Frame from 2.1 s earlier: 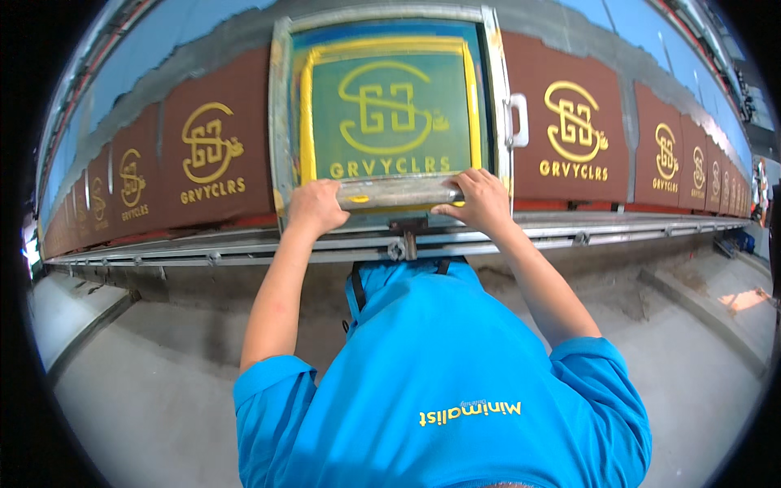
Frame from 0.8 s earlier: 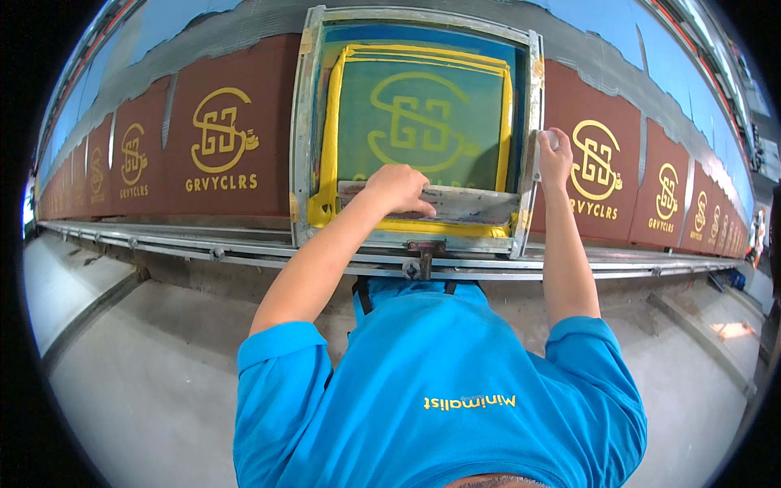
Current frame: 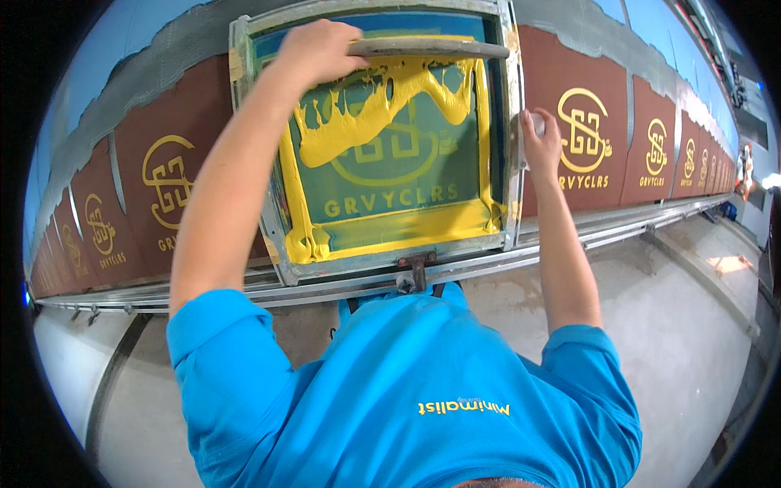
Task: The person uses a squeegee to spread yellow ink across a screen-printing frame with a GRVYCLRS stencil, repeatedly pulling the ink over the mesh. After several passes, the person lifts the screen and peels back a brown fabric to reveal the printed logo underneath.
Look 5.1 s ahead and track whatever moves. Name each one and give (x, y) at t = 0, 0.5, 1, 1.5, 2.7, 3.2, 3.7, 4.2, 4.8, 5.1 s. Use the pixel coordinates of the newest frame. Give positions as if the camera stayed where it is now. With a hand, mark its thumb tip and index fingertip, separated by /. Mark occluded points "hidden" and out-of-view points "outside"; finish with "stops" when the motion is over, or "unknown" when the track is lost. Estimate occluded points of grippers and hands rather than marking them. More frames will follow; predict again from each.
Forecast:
grey squeegee: (393, 48) (406, 116) (418, 180) (435, 309) (377, 67) (441, 259) (491, 222) (417, 242) (382, 243) (390, 169)
metal screen-printing frame with green stencil mesh: (382, 138) (388, 138) (388, 138) (388, 138) (388, 138) (388, 138) (449, 111) (397, 138) (382, 135) (378, 142)
left hand: (360, 63)/(353, 46) (332, 67)/(311, 53) (365, 203)/(352, 183) (379, 329)/(372, 302) (340, 83)/(312, 77) (388, 282)/(375, 254) (486, 235)/(487, 225) (432, 251)/(403, 233) (398, 258)/(366, 234) (407, 184)/(371, 157)
right hand: (521, 115)/(537, 110) (452, 46)/(472, 41) (472, 183)/(477, 166) (494, 302)/(489, 296) (439, 66)/(461, 62) (491, 257)/(494, 245) (573, 113)/(573, 112) (549, 137)/(549, 131) (525, 140)/(538, 132) (529, 132)/(542, 126)

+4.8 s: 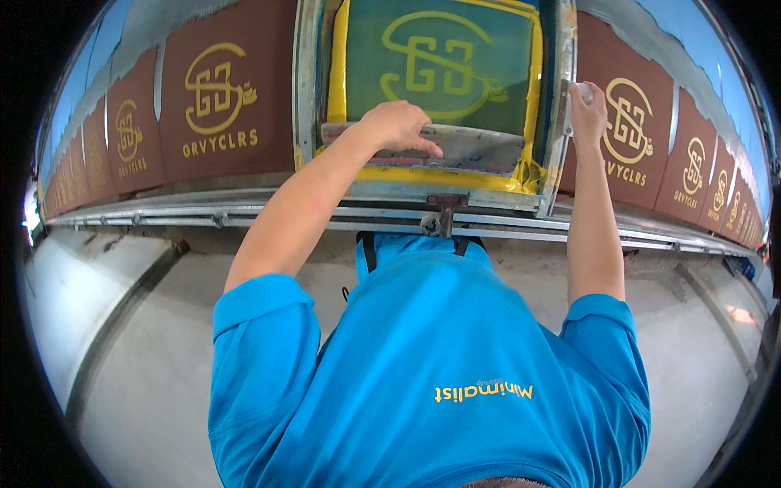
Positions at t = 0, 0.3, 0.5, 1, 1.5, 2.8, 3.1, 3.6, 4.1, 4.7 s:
grey squeegee: (425, 143) (450, 59) outside outside outside (454, 186) outside outside (462, 149) (422, 259)
left hand: (439, 159)/(409, 134) (464, 72)/(433, 49) outside outside outside (383, 201)/(370, 176) outside outside (392, 158)/(392, 136) (395, 277)/(405, 257)
right hand: (573, 85)/(586, 85) (578, 79)/(590, 80) (575, 72)/(586, 74) (519, 9)/outside outside (531, 202)/(530, 189) (513, 11)/(529, 5) outside (518, 164)/(524, 152) (590, 123)/(597, 115)

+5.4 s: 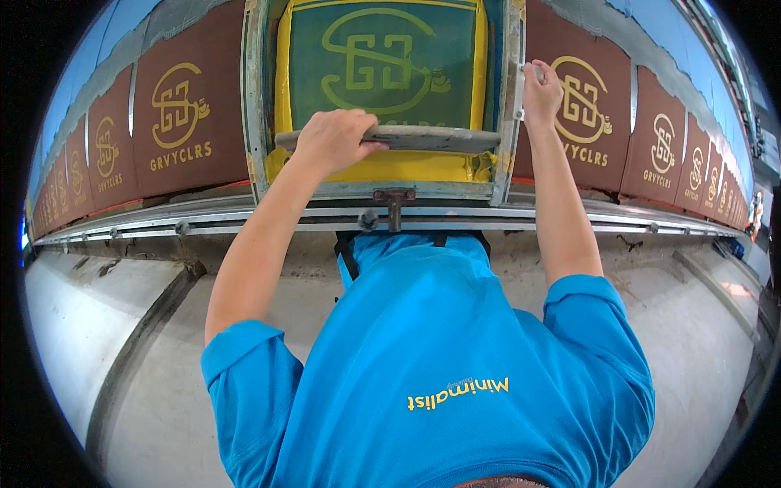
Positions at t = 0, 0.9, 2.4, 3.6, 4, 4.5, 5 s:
grey squeegee: (388, 138) (452, 8) (461, 166) outside (462, 49) (472, 174) (408, 220)
metal screen-printing frame with green stencil mesh: (382, 71) (427, 83) (430, 77) (430, 77) (430, 77) (443, 87) (423, 101)
left hand: (381, 149)/(362, 132) (449, 17)/outside (395, 175)/(397, 147) outside (410, 49)/(400, 42) (414, 184)/(418, 159) (386, 227)/(389, 212)
right hand: (523, 66)/(529, 64) (556, 71)/(567, 71) (517, 186)/(516, 167) outside (511, 68)/(515, 59) (556, 146)/(563, 132) (572, 92)/(573, 89)

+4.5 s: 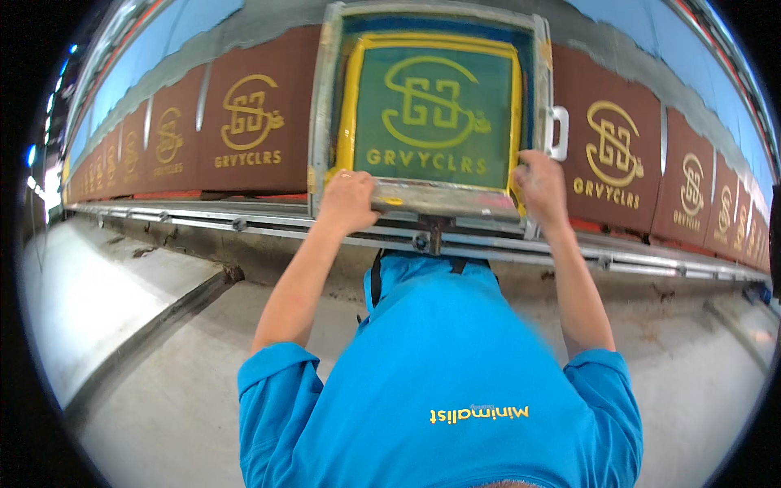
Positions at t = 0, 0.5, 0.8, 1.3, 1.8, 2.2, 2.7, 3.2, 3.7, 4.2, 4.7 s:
grey squeegee: (430, 199) (361, 238) (430, 191) (460, 191) (456, 111) (475, 75) (484, 83) (476, 79) (424, 199) (439, 219) (488, 82)
metal screen-printing frame with green stencil mesh: (432, 113) (412, 128) (438, 122) (469, 110) (450, 138) (452, 159) (454, 172) stops
left hand: (374, 208)/(378, 185) (345, 243)/(345, 231) (426, 207)/(408, 187) (464, 208)/(443, 176) (462, 127)/(439, 99) (442, 80)/(442, 61) (412, 93)/(397, 81) (413, 91)/(385, 78) (349, 199)/(356, 170) (376, 223)/(376, 196) (428, 87)/(397, 78)
right hand: (515, 169)/(526, 155) (529, 111)/(537, 109) (572, 118)/(574, 117) (611, 128)/(617, 127) (588, 145)/(599, 143) (592, 172)/(609, 170) (552, 106)/(561, 93) (544, 108)/(561, 97) (495, 217)/(495, 199) (507, 235)/(506, 220) (544, 105)/(559, 93)

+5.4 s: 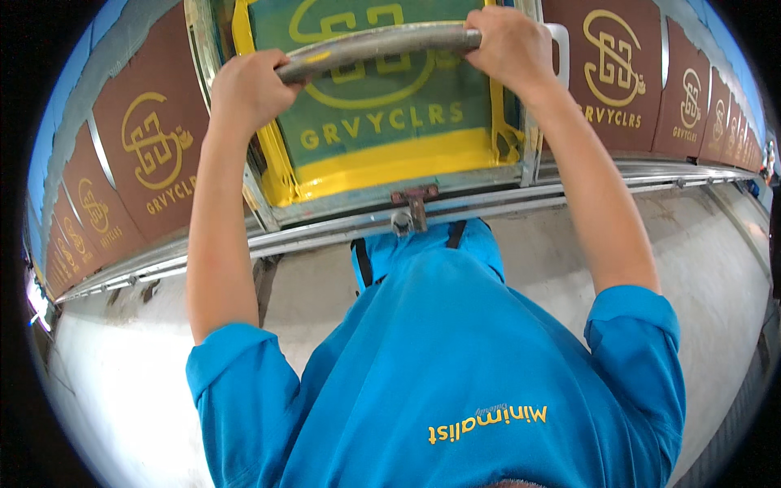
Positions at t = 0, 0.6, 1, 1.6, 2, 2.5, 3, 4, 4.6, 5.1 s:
grey squeegee: (381, 44) (383, 111) (434, 89) (398, 109) (399, 102) outside outside (365, 102) (379, 125) outside
metal screen-printing frame with green stencil mesh: (370, 55) (357, 34) (413, 16) (374, 46) (372, 42) (376, 60) (346, 24) stops
left hand: (301, 82)/(287, 72) (364, 126)/(356, 111) (412, 103)/(412, 88) (395, 120)/(374, 107) (402, 119)/(377, 101) outside (302, 12)/(271, 18) (292, 136)/(281, 114) (316, 153)/(305, 133) (330, 22)/(297, 23)
right hand: (466, 55)/(474, 40) (492, 10)/(504, 4) outside (522, 17)/(531, 14) (512, 20)/(532, 11) (522, 42)/(543, 34) outside (450, 95)/(449, 79) (458, 123)/(451, 109) (466, 4)/outside

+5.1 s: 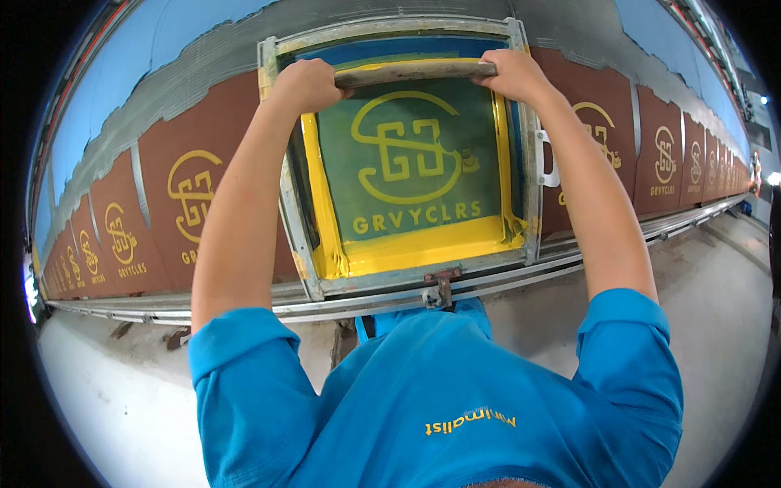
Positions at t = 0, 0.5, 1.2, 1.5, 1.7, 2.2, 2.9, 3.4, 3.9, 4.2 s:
grey squeegee: (412, 71) (399, 91) (384, 185) (430, 162) (445, 168) (352, 179) (340, 133) (330, 15) stops
metal screen-printing frame with green stencil mesh: (408, 156) (408, 156) (408, 156) (411, 93) (426, 98) (335, 129) (335, 105) (335, 88) (332, 78) (332, 78)
left hand: (353, 93)/(320, 91) (320, 113)/(297, 108) (336, 209)/(329, 186) (418, 182)/(420, 164) (426, 182)/(427, 165) (353, 189)/(331, 179) (341, 141)/(317, 125) (313, 24)/(301, 18) (282, 33)/(273, 33) (292, 30)/(273, 32)
right hand: (476, 81)/(486, 70) (473, 99)/(485, 89) (461, 121)/(473, 102) (524, 68)/(530, 64) (547, 61)/(549, 62) (478, 74)/(481, 74) (461, 69)/(478, 63) (454, 52)/(473, 49) (388, 10)/outside (388, 8)/outside

